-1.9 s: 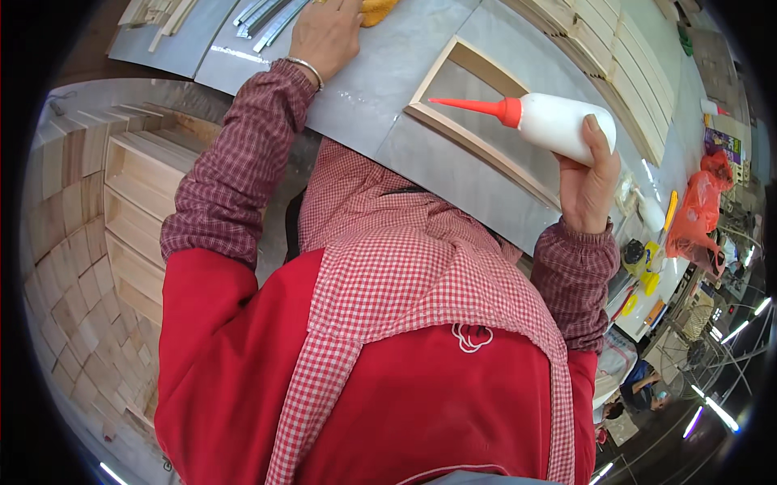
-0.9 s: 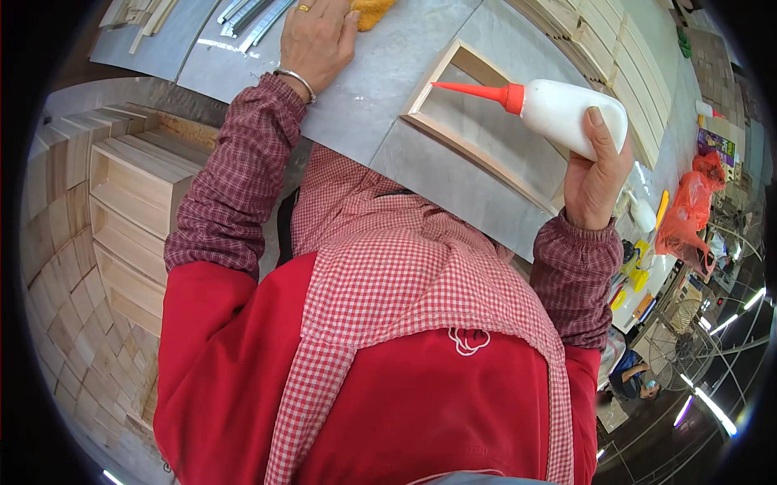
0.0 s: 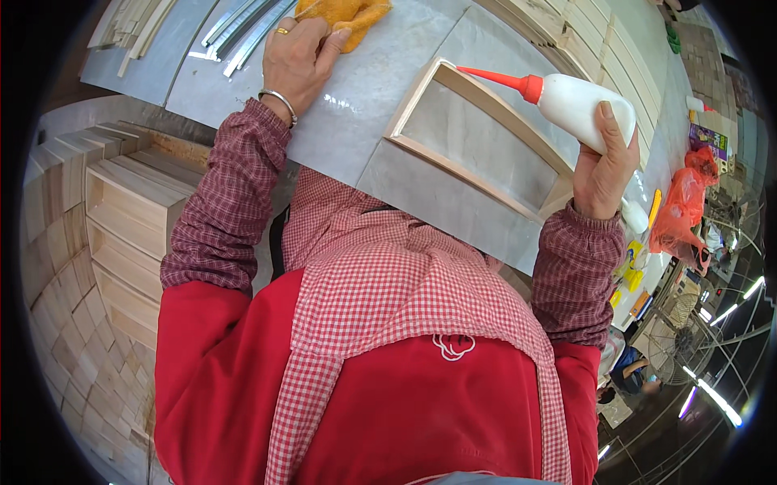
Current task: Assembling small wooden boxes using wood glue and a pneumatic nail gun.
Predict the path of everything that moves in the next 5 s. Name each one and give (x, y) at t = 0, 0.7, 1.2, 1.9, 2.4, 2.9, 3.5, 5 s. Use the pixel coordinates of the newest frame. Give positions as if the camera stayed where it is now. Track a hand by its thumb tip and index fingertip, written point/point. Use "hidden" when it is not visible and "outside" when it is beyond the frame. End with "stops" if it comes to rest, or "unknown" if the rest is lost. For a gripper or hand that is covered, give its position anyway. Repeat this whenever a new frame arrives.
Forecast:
white glue bottle with red nozzle: (573, 104) (606, 173) (618, 212) (611, 234) (594, 260) (588, 264) (526, 160) (585, 270)
left hand: (343, 33)/(327, 40) (320, 33)/(315, 34) (314, 31)/(305, 31) (320, 28)/(296, 42) (311, 22)/(290, 34) (313, 23)/(297, 32) (332, 18)/(316, 24) (307, 53)/(298, 31)
right hand: (608, 107)/(608, 100) (631, 181)/(636, 173) (639, 224)/(643, 218) (631, 248)/(635, 242) (613, 275)/(620, 267) (606, 277)/(613, 263) (564, 179)/(575, 145) (604, 286)/(617, 276)

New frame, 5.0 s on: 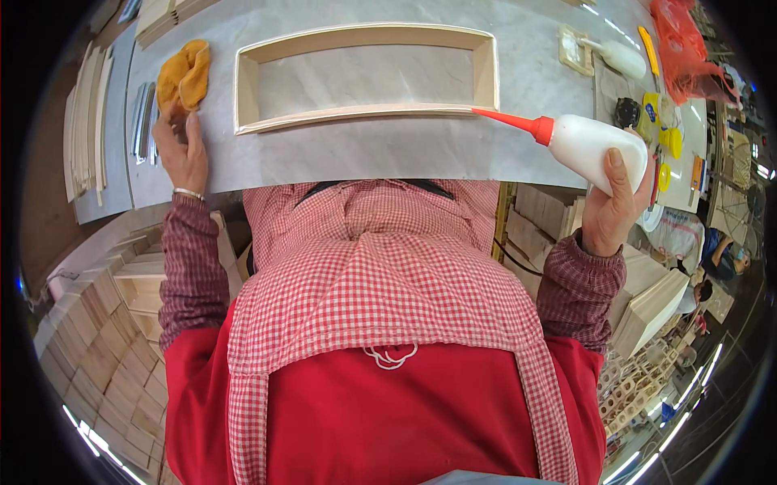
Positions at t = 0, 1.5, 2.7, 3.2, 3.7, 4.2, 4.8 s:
thin two-tone wooden panel: hidden hidden (698, 307) (404, 124) (389, 77) (394, 23) (385, 34)
left hand: (194, 115)/(181, 105) (363, 149)/(374, 122) (337, 137)/(340, 110) (369, 171)/(404, 79) (333, 151)/(376, 59) (366, 81)/(391, 8) (349, 84)/(381, 16)
right hand: (613, 149)/(629, 131) (616, 175)/(640, 178) (678, 317)/(681, 328) (460, 195)/(450, 134) (455, 138)/(459, 92) (493, 96)/(499, 74) (487, 91)/(489, 80)

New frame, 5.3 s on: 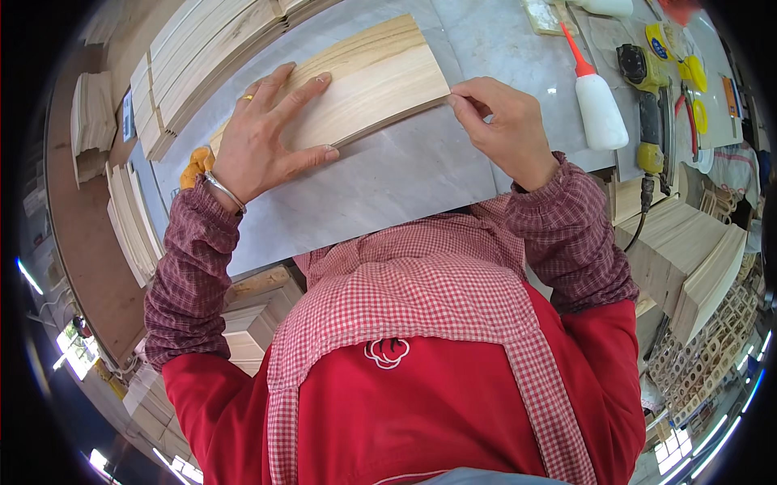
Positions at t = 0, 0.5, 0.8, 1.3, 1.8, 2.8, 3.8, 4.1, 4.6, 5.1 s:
thin two-tone wooden panel: (338, 97) (337, 94) (336, 97) (318, 108) (310, 116) (317, 115) (328, 110) (328, 113) (331, 105) (342, 99)
left hand: (332, 152)/(327, 80) (330, 147)/(327, 82) (326, 149)/(321, 82) (240, 201)/(229, 183) (255, 193)/(239, 183) (258, 193)/(247, 186) (326, 151)/(289, 85) (353, 143)/(328, 72) (341, 133)/(329, 76) (341, 150)/(331, 85)
right hand: (461, 101)/(459, 98) (461, 99)/(467, 105) (459, 102)/(466, 110) (467, 98)/(459, 86) (472, 91)/(470, 81) (481, 96)/(480, 89) (483, 96)/(482, 88) (481, 101)/(479, 96) (474, 102)/(478, 103) (475, 112)/(477, 114)

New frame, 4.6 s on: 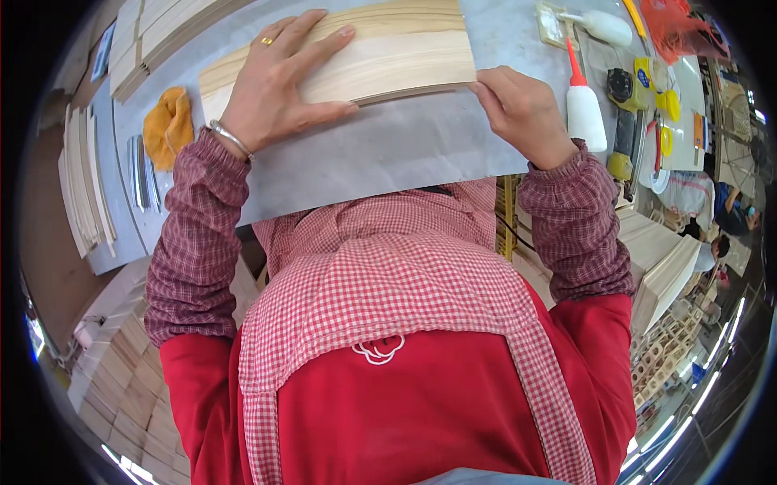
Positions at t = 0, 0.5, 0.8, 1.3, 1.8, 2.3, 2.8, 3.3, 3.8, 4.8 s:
thin two-tone wooden panel: (342, 58) (360, 53) (348, 56) (343, 64) (341, 63) (339, 62) (329, 68) (329, 63) (344, 65) (337, 57)
yellow pneumatic nail gun: (628, 104) (628, 104) (628, 104) (630, 97) (609, 113) (586, 112) (578, 109) (501, 97) (482, 99) (455, 113)
left hand: (340, 92)/(351, 28) (339, 108)/(351, 37) (332, 109)/(344, 37) (338, 91)/(345, 28) unknown
right hand: (484, 86)/(489, 88) (480, 96)/(486, 98) (604, 99)/(616, 87) (624, 122)/(637, 122) (605, 162)/(604, 163) (571, 168)/(568, 161) (568, 173)/(558, 155) (511, 180)/(499, 158) (497, 187)/(485, 167) (475, 200)/(468, 172)

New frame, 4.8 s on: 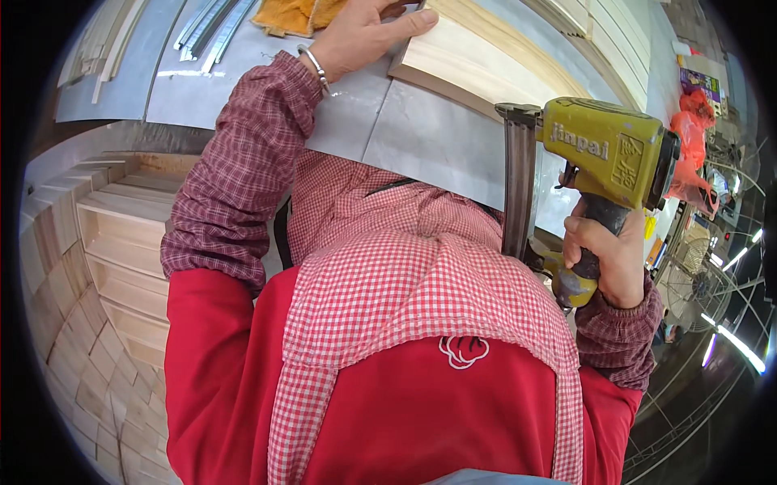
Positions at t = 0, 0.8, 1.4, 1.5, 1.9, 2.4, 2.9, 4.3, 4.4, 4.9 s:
thin two-tone wooden panel: (492, 63) (524, 64) (528, 58) (527, 58) (522, 59) (524, 87) (514, 89) (513, 107) stops
yellow pneumatic nail gun: (595, 167) (612, 183) (610, 155) (611, 154) (614, 151) (656, 212) (629, 209) (633, 217) stops
left hand: (428, 29)/(427, 5) (493, 44)/(493, 16) (510, 46)/(508, 19) unknown
right hand: (573, 224)/(568, 204) (585, 243)/(584, 218) (591, 219)/(590, 205) (594, 218)/(593, 205) (600, 218)/(600, 204) (639, 227)/(639, 228) (613, 220)/(621, 225) (571, 152)/(575, 138) stops

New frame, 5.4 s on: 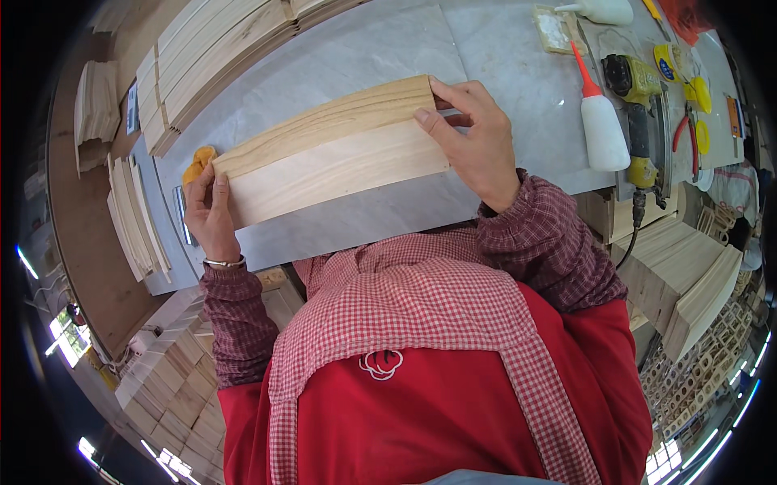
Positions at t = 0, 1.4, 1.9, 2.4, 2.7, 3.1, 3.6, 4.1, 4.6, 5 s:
thin two-tone wooden panel: (330, 148) (330, 151) (327, 151) (325, 154) (324, 154) (323, 155) (324, 155) (323, 157) (318, 159) (317, 158)
yellow pneumatic nail gun: (636, 97) (636, 97) (636, 97) (665, 95) (645, 114) (531, 138) (525, 136) (497, 112) (449, 68) (431, 64)
left hand: (220, 176)/(213, 163) (346, 194)/(307, 121) stops
right hand: (420, 116)/(429, 85) (432, 109)/(443, 84) (659, 136)/(675, 122) (661, 127)/(672, 112) (655, 180)/(660, 160) (583, 189)/(578, 151) (585, 182)/(575, 143) (579, 180)/(577, 142) (551, 144)/(552, 118) (540, 136)/(542, 111)

